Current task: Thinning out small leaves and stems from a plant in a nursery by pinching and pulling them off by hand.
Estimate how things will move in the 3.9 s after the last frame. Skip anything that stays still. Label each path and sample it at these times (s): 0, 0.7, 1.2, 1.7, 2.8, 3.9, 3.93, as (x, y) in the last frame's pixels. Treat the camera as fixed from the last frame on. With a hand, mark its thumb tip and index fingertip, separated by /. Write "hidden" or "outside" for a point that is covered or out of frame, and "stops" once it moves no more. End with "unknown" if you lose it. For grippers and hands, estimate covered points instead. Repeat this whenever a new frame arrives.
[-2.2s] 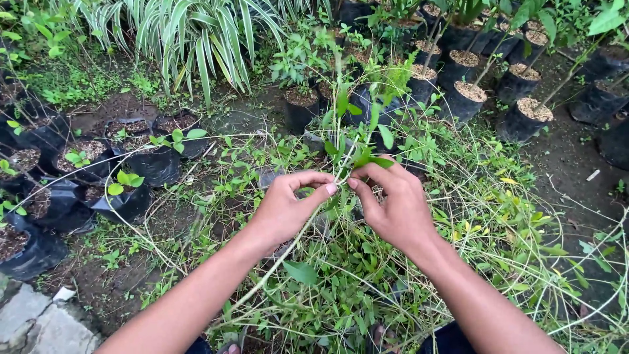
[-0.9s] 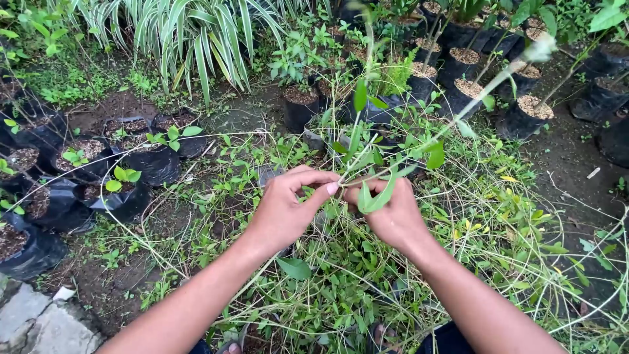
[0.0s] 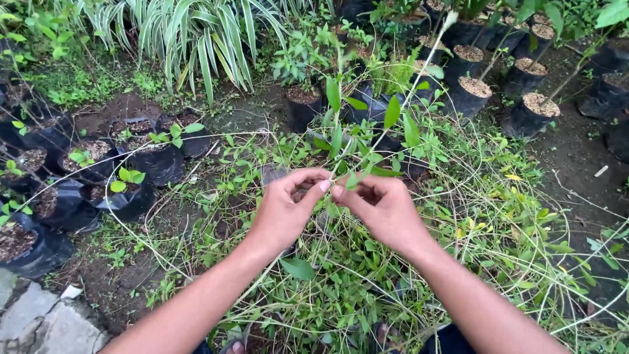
long leafy green vine stem: (333, 180) (342, 180) (335, 177) (344, 179) (346, 181) (326, 169) (326, 168)
left hand: (323, 187)/(332, 178) (327, 192)/(338, 184) (310, 183)/(320, 174) (309, 193)/(327, 183) (325, 188)/(333, 190) (311, 179)/(316, 189) (310, 178)/(316, 189)
right hand: (339, 197)/(335, 193) (345, 190)/(347, 198) (362, 196)/(358, 178) (356, 188)/(360, 200) (355, 191)/(348, 192) (401, 153)/(394, 151) (399, 158)/(395, 153)

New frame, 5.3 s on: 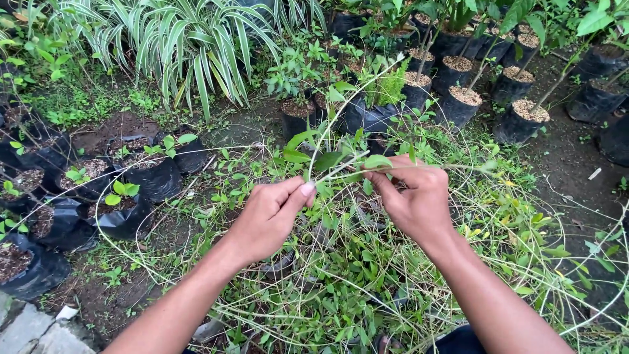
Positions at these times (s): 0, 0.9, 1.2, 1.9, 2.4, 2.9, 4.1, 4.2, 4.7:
long leafy green vine stem: (318, 180) (316, 181) (308, 174) (308, 178) (305, 176) (315, 176) (318, 175) stops
left hand: (303, 188)/(306, 214) (302, 189)/(308, 214) (294, 181)/(303, 207) (293, 186)/(300, 209) (293, 186)/(298, 205) (292, 191)/(301, 191) (299, 193)/(308, 195) stops
right hand: (368, 171)/(366, 172) (346, 191)/(341, 184) (354, 186)/(352, 169) (388, 158)/(386, 159) (445, 135)/(436, 139) (368, 170)/(372, 162) (402, 153)/(398, 150) (388, 169)/(385, 168) (415, 148)/(410, 150)

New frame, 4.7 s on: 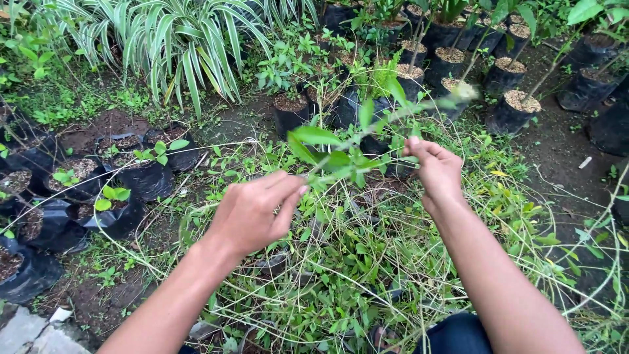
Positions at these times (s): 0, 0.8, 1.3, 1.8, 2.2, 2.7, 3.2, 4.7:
long leafy green vine stem: (316, 173) (299, 171) (300, 171) (311, 175) (313, 177) (319, 186) (330, 180) (327, 190)
left hand: (297, 186)/(306, 189) (282, 179)/(288, 180) (283, 180)/(293, 182) (292, 189)/(301, 189) (293, 188)/(303, 193) (297, 195)/(304, 201) (312, 192)/(321, 194) (318, 203)/(320, 199)
right hand: (412, 140)/(407, 142) (389, 146)/(391, 147) (429, 144)/(444, 111) (351, 173)/(351, 172) (445, 112)/(439, 120) (351, 188)/(343, 186) (378, 164)/(367, 158) (342, 193)/(337, 184)

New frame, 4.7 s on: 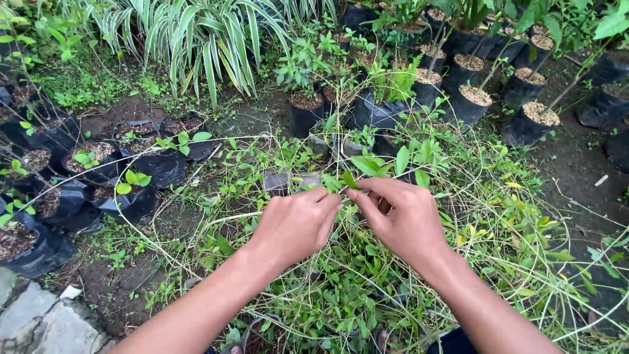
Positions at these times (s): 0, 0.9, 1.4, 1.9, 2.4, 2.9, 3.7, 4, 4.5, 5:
long leafy green vine stem: (344, 191) (350, 184) (293, 163) (343, 188) (345, 193) (320, 178) (349, 188) (321, 168) (331, 192) (341, 199)
left hand: (334, 204)/(335, 200) (336, 190)/(337, 210) (277, 172)/(282, 167) (328, 205)/(335, 202) (329, 203)/(343, 200) (302, 177)/(311, 171) (336, 193)/(348, 199) (309, 171)/(320, 177) (318, 195)/(326, 194) (329, 208)/(337, 205)
right hand: (360, 195)/(354, 186) (364, 177)/(364, 197) (378, 186)/(397, 127) (358, 192)/(357, 181) (355, 196)/(350, 195) (357, 190)/(351, 165) (368, 185)/(364, 191) (468, 130)/(463, 127) (358, 184)/(366, 159) (364, 181)/(367, 174)

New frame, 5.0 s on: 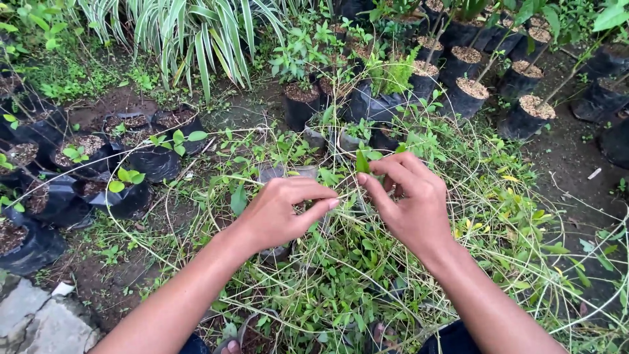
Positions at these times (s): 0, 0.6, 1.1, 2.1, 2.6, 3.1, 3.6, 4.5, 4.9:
long leafy green vine stem: (340, 192) (326, 175) (327, 158) (346, 175) (345, 180) (331, 169) (352, 173) (342, 173) (350, 179)
left hand: (328, 201)/(335, 198) (326, 169)/(331, 160) (314, 168)/(321, 156) (335, 195)/(345, 182) (335, 202)/(348, 194) (313, 160)/(334, 163) (338, 195)/(351, 210) (326, 178)/(331, 170) (341, 198)/(350, 189)
right hand: (363, 174)/(366, 167) (334, 213)/(324, 217) (347, 194)/(352, 160) (344, 195)/(346, 175) (351, 190)/(348, 186) (344, 199)/(337, 200) (357, 183)/(357, 161) (350, 189)/(350, 165) (358, 184)/(353, 181)

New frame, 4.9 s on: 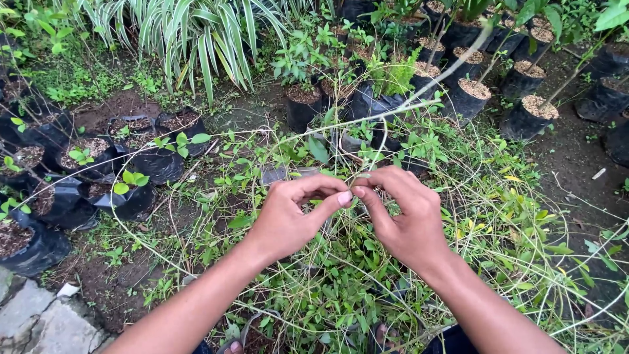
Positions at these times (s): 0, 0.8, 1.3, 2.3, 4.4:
long leafy green vine stem: (352, 181) (352, 178) (342, 185) (346, 166) (352, 187)
left hand: (343, 199)/(352, 191) (339, 202)/(348, 196) (332, 198)/(341, 191) (292, 163)/(297, 149) (297, 302)/(268, 257)
right hand: (359, 186)/(354, 183) (364, 183)/(358, 182) (353, 197)/(345, 195) (369, 206)/(373, 209) (363, 199)/(353, 197)

